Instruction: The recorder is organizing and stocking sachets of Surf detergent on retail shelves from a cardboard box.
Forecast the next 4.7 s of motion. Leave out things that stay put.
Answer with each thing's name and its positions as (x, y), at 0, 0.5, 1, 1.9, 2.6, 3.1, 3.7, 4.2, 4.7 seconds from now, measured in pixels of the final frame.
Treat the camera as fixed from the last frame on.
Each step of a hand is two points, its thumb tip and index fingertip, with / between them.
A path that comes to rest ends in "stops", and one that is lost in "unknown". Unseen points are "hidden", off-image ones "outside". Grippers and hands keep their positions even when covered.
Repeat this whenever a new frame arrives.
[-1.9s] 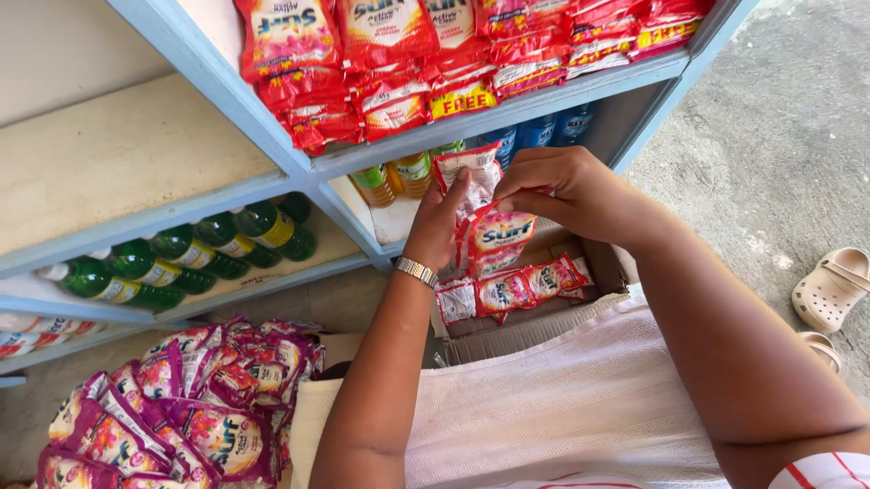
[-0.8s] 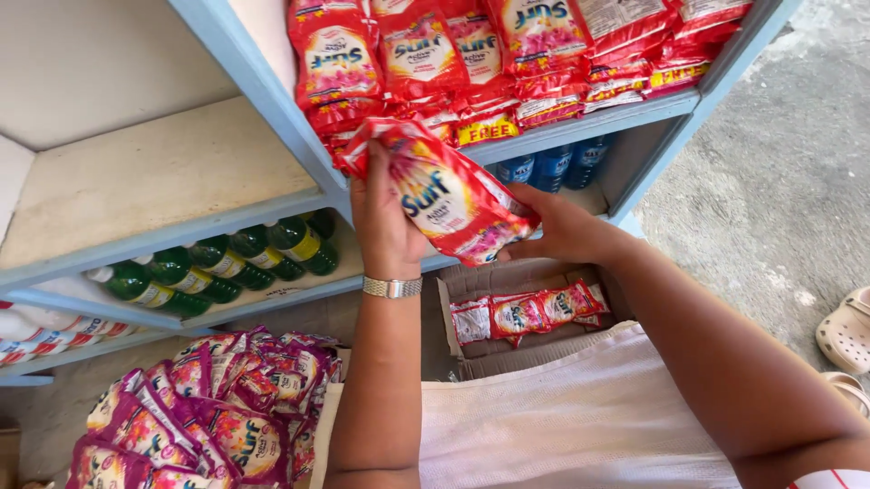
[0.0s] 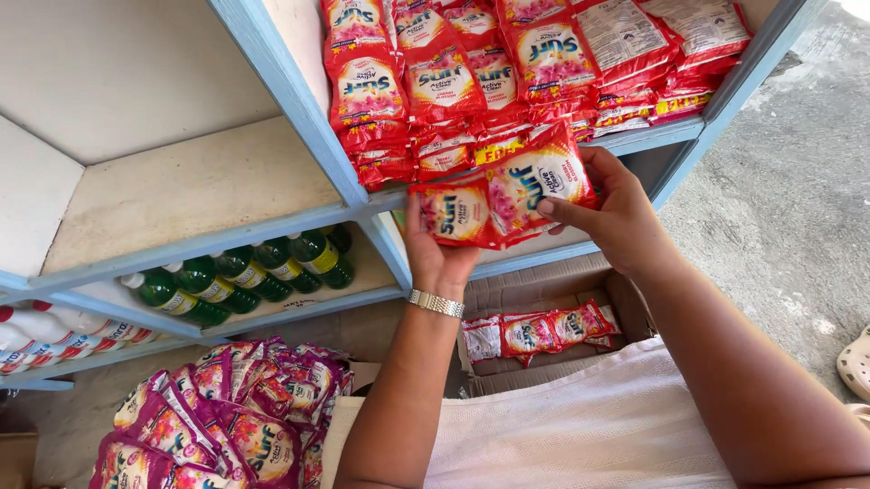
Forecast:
red Surf detergent sachet strip: (496, 198) (521, 184) (450, 204) (404, 209) (406, 214) (416, 198) (437, 212) (547, 223) (628, 171)
left hand: (414, 196)/(436, 177) (469, 202)/(476, 190) (379, 194)/(386, 177) (378, 182)/(355, 159) (329, 183)/(332, 168) (383, 177)/(354, 164) (453, 198)/(439, 182) (519, 233)/(493, 181) (563, 254)/(525, 205)
right hand: (543, 207)/(553, 160) (575, 177)/(588, 135) (526, 225)/(522, 181) (502, 223)/(463, 233) (467, 294)/(498, 192) (489, 247)/(506, 191) (480, 274)/(488, 208) (538, 222)/(532, 198) (672, 131)/(621, 118)

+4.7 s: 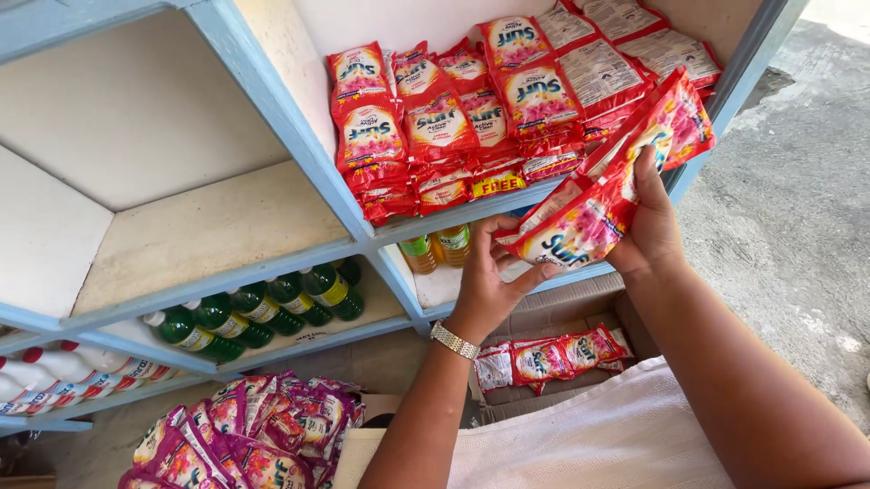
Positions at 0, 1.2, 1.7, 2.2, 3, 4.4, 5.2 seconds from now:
red Surf detergent sachet strip: (612, 190) (564, 217) (483, 247) (567, 234) (562, 274) (477, 263) (490, 251)
left hand: (554, 271)/(517, 225) (489, 230)/(490, 233) (435, 234)/(423, 225) (490, 284)/(486, 249) (572, 265)/(559, 245) (447, 223)/(466, 214) (437, 218)/(453, 205)
right hand: (650, 151)/(604, 141) (619, 164)/(582, 163) (566, 197)/(547, 198) (652, 155)/(636, 162) (589, 177)/(584, 179) (524, 305)/(502, 268) (544, 220)/(537, 200)

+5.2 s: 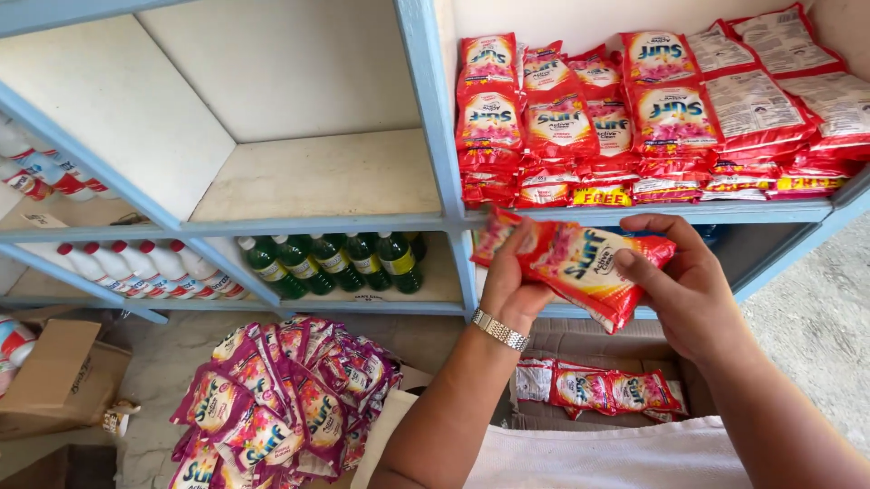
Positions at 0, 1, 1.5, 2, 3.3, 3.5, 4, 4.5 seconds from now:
red Surf detergent sachet strip: (571, 262) (524, 195) (570, 90) (565, 121) hidden hidden hidden hidden
red Surf detergent sachet strip: (605, 390) (605, 390) (605, 390) (605, 390) (605, 390) (605, 390) (628, 385) (621, 386)
left hand: (523, 219)/(540, 210) (496, 147)/(494, 134) (588, 16)/(577, 33) (582, 64)/(558, 40) (610, 366)/(613, 361) (606, 385)/(606, 382) (600, 403)/(596, 375) (605, 389)/(594, 379)
right hand: (640, 243)/(635, 222) (619, 252)/(617, 219) (653, 217)/(671, 159) (647, 239)/(646, 191) (747, 232)/(753, 230) (730, 242)/(740, 237) (735, 238)/(770, 216) (729, 238)/(762, 218)

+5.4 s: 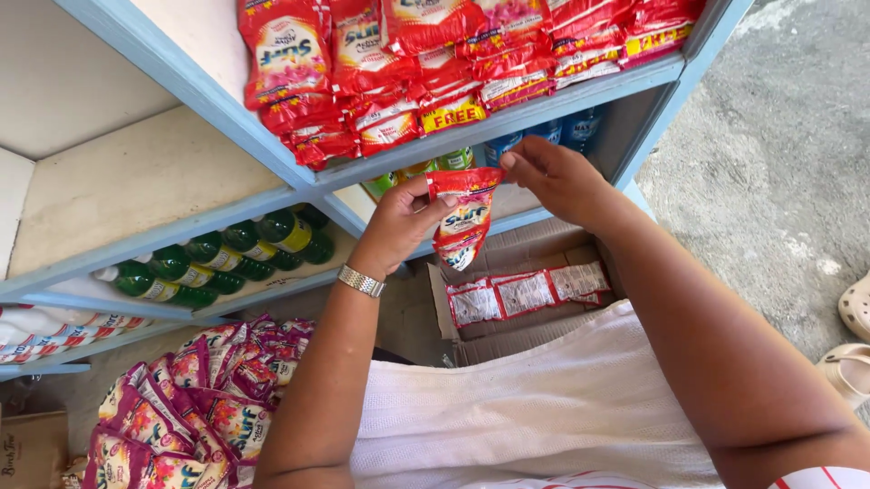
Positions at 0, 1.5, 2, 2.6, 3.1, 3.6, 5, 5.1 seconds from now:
red Surf detergent sachet strip: (462, 217) (378, 205) (382, 171) (399, 178) (510, 183) (494, 150) (394, 167) (400, 170)
left hand: (454, 201)/(460, 190) (438, 172)/(432, 164) (441, 177)/(436, 168) (443, 182)/(438, 157) (446, 182)/(440, 155) (448, 181)/(439, 153) (437, 162)/(450, 155) (437, 162)/(441, 153)
right hand: (507, 161)/(508, 167) (498, 177)/(498, 180) (506, 169)/(500, 168) (504, 171)/(500, 144) (508, 162)/(500, 131) (506, 167)/(501, 142) (468, 198)/(477, 147) (466, 200)/(482, 151)

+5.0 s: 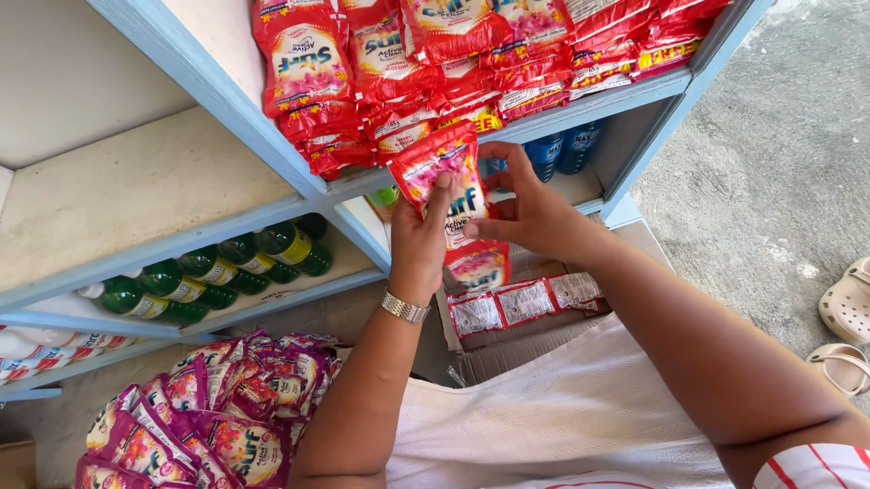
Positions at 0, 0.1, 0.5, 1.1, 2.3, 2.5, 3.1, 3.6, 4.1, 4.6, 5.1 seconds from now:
red Surf detergent sachet strip: (453, 206) (450, 206) (465, 221) (499, 194) (502, 217) (477, 217) (504, 220) (507, 186) (510, 199) outside (366, 48)
left hand: (442, 180)/(453, 172) (443, 181)/(445, 171) (450, 187)/(455, 180) (531, 221)/(511, 197) (457, 209)/(470, 202) (441, 203)/(445, 188) (510, 220)/(468, 171) (514, 213)/(504, 179) (491, 179)/(500, 167) outside outside
right hand: (473, 217)/(480, 165) (470, 218)/(486, 169) (498, 180)/(504, 173) (535, 145)/(530, 145) (533, 200)/(520, 166) (539, 232)/(519, 180) (517, 198)/(503, 189) (527, 174)/(518, 166) (530, 183)/(526, 113) (542, 174)/(542, 109) (551, 168)/(555, 113)

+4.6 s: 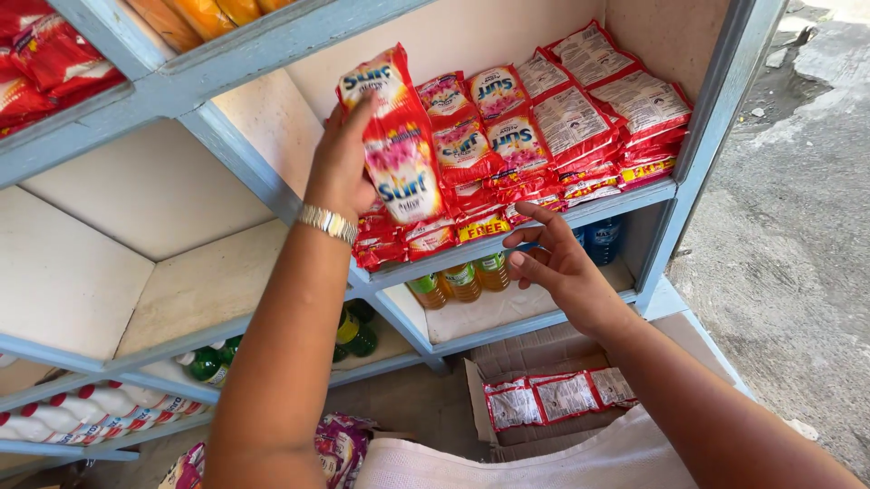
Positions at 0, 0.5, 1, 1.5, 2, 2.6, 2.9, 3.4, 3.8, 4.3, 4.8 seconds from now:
red Surf detergent sachet strip: (394, 139) (396, 162) (400, 154) (391, 166) (397, 160) (394, 152) (393, 147) (403, 162) (393, 148) stops
left hand: (368, 94)/(377, 84) (396, 110)/(385, 103) (382, 99)/(365, 91) (376, 135)/(379, 117) (428, 142)/(409, 108) (409, 218)/(406, 186) (438, 207)/(408, 160) (400, 120)/(393, 101) (406, 128)/(392, 107) (420, 175)/(394, 145) (427, 177)/(406, 155)
right hand: (517, 260)/(518, 209) (527, 255)/(530, 211) (541, 250)/(544, 213) (544, 251)/(544, 216) (547, 249)/(546, 220) (542, 246)/(538, 225) (540, 247)/(534, 226) (545, 247)/(539, 227) (548, 243)/(543, 222) (547, 243)/(541, 221) (543, 245)/(537, 227)

